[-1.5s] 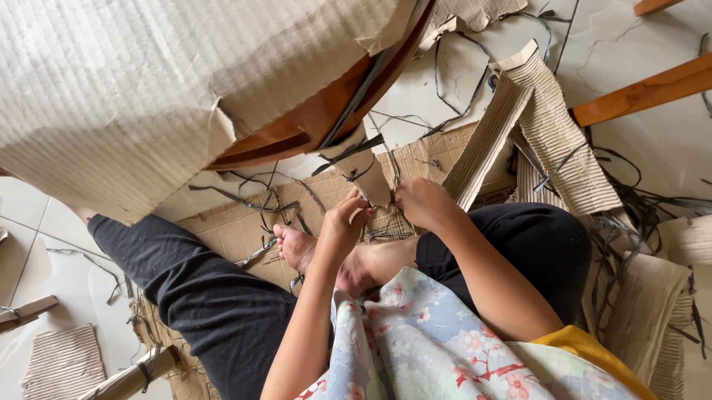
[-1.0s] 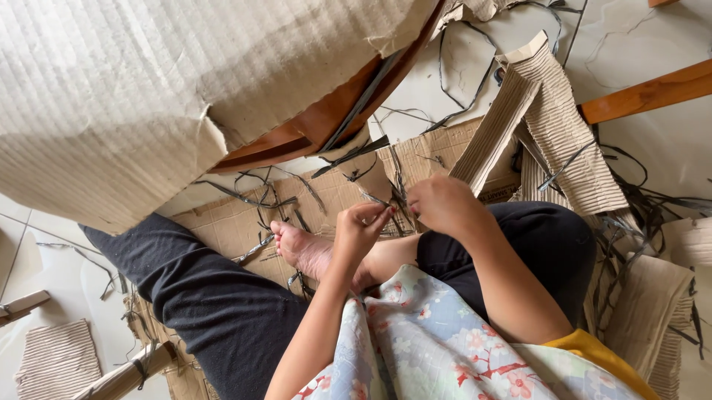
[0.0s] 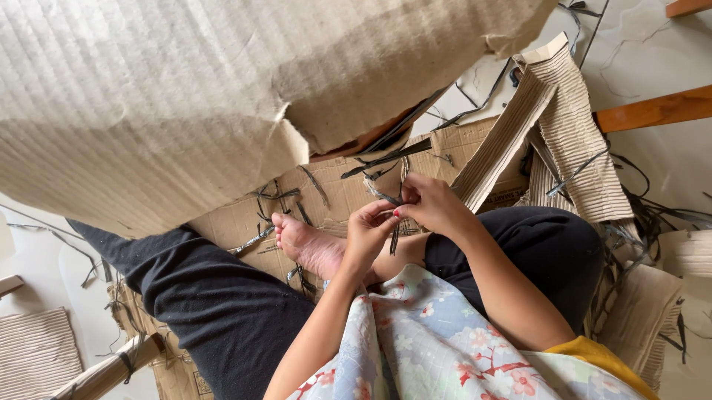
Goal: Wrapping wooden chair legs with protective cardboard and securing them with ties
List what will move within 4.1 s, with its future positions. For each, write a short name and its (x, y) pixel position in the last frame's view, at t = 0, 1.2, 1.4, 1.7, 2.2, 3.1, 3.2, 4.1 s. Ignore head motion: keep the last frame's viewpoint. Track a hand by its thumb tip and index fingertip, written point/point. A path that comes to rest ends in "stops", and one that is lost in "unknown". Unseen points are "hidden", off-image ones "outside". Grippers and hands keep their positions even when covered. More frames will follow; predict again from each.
black plastic tie: (392, 202) (381, 197) (381, 197) (380, 196) (380, 198) (383, 206) (382, 208) (382, 191)
left hand: (405, 213)/(399, 202) (388, 199)/(387, 203) (381, 199)/(378, 201) (379, 198)/(360, 195) (382, 199)/(378, 188) (383, 213)/(380, 209) (381, 216)/(378, 211) (346, 194)/(352, 201)
right hand: (399, 213)/(405, 200) (398, 209)/(398, 210) (400, 202)/(401, 205) (394, 200)/(396, 202) (393, 200)/(393, 203) (396, 205)/(392, 206) (394, 207)/(390, 208) (393, 192)/(395, 185)

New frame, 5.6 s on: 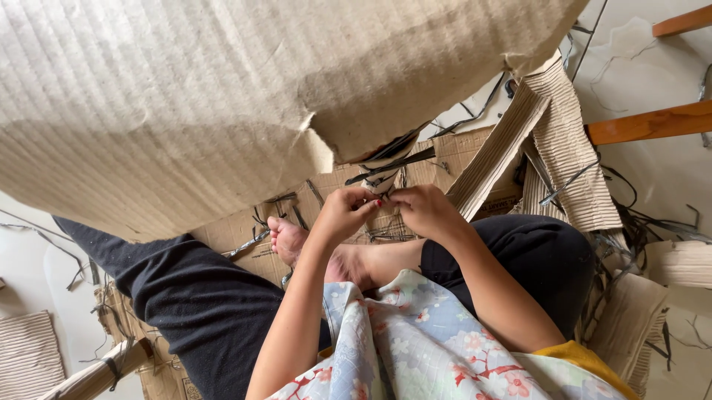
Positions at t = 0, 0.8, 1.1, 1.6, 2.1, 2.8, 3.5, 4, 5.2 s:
right hand: (398, 207)/(389, 210) (397, 211)/(386, 216) (389, 219)/(390, 228) (400, 204)/(400, 217) (385, 217)/(384, 205) (390, 219)/(391, 214) (386, 199)/(385, 202) (381, 197)/(385, 195) (386, 198)/(380, 196)

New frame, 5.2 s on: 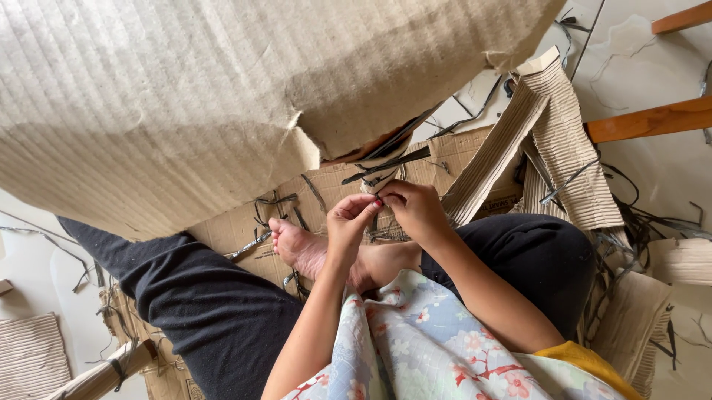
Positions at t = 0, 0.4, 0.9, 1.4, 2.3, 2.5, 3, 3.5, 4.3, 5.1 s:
left hand: (377, 204)/(372, 196) (376, 203)/(370, 197) (379, 203)/(376, 200) (384, 207)/(381, 205) (385, 213)/(381, 210) (383, 214)/(380, 211) (375, 211)/(376, 213) (363, 207)/(364, 207) (360, 205)/(359, 198) (370, 206)/(371, 200)
right hand: (384, 196)/(379, 194) (385, 193)/(379, 196) (383, 195)/(380, 193) (377, 214)/(380, 199) (385, 212)/(385, 208) (388, 223)/(388, 212) (389, 198)/(390, 202) (391, 208)/(393, 205) (397, 207)/(393, 200) (396, 194)/(394, 189)

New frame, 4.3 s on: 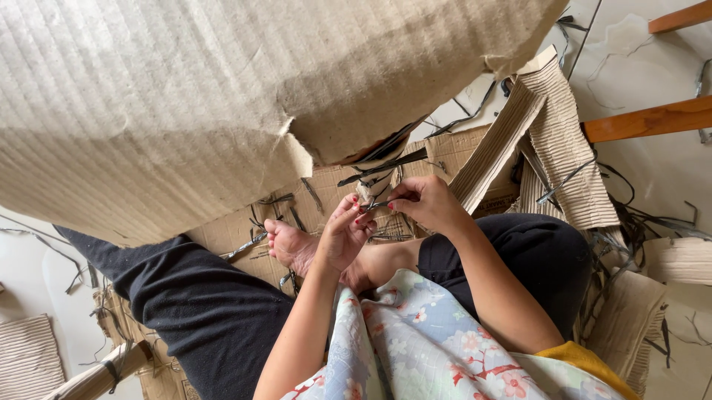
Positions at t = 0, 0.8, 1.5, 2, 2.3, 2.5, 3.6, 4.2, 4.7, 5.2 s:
left hand: (357, 205)/(355, 198) (366, 205)/(367, 199) (369, 204)/(374, 210) (347, 194)/(355, 201) (346, 192)/(355, 198) (346, 190)/(356, 194) (324, 211)/(323, 199) (289, 225)/(291, 217) (318, 232)/(318, 226) (334, 238)/(334, 240)
right hand: (393, 206)/(389, 199) (392, 194)/(390, 189) (392, 192)/(391, 188) (381, 205)/(383, 199) (381, 202)/(385, 203) (393, 188)/(396, 194) (405, 209)/(418, 179) (363, 186)/(373, 153) (371, 245)/(383, 235) (280, 210)/(258, 188)

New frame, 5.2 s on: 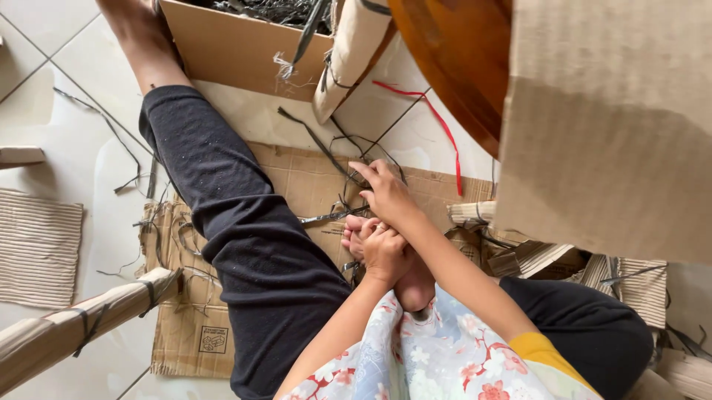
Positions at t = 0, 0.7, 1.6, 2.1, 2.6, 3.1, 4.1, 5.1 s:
wooden chair wrapped in cardboard: (556, 106) (556, 106) (556, 106) (556, 106) (556, 106) (556, 106) (570, 75) (540, 100)
dark grey plastic tie: (323, 144) (447, 192) (548, 224) (509, 219) (497, 224) (487, 230) (505, 209) hidden
red plastic tie: (438, 118) (438, 118) (438, 118) (438, 118) (440, 173) (443, 242) (471, 239) (430, 247)
left hand: (408, 242)/(408, 244) (410, 238)/(410, 242) (405, 235)/(423, 225) (418, 217)/(436, 192) (417, 207)/(405, 199) (440, 254)/(436, 244) (525, 262)/(528, 245) (499, 278)/(464, 261)
right hand: (363, 195)/(354, 166) (450, 221)/(449, 219) (581, 239)/(580, 215) (498, 224)/(495, 213) (494, 224)/(496, 236) (482, 237)/(486, 226) (471, 218)/(489, 191) (428, 230)/(432, 220)

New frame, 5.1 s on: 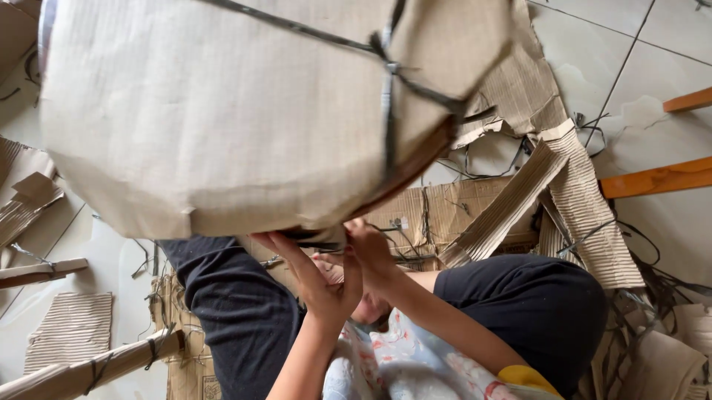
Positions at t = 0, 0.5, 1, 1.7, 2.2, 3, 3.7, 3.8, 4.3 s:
wooden chair wrapped in cardboard: (278, 117) (251, 100) (241, 122) (280, 121) (309, 108) (329, 78) (272, 120) (267, 115) (267, 115)
dark grey plastic tie: hidden hidden (424, 165) (448, 168) (455, 181) (400, 186) hidden hidden hidden
red plastic tie: (364, 258) (347, 266) (407, 177) (420, 185) (416, 210) (397, 239) (473, 253) (481, 245) (467, 231)
long folded corrugated cardboard strip: (508, 204) (508, 204) (508, 204) (508, 204) (508, 204) (508, 204) (508, 204) (508, 204) (492, 190)
left hand: (347, 250)/(273, 233) (335, 258)/(276, 243) (359, 276)/(299, 256) (341, 274)/(303, 250) (337, 277)/(295, 253) (282, 241)/(232, 195) (434, 256)/(436, 218) (443, 253)/(437, 218) (425, 238)/(422, 233)
right hand: (332, 239)/(340, 230) (342, 244)/(353, 247) (419, 159)/(435, 129) (425, 146)/(433, 145) (439, 163)/(447, 174) (389, 195)/(423, 178) (507, 187)/(509, 196) (515, 182)/(512, 192) (490, 183)/(489, 187)

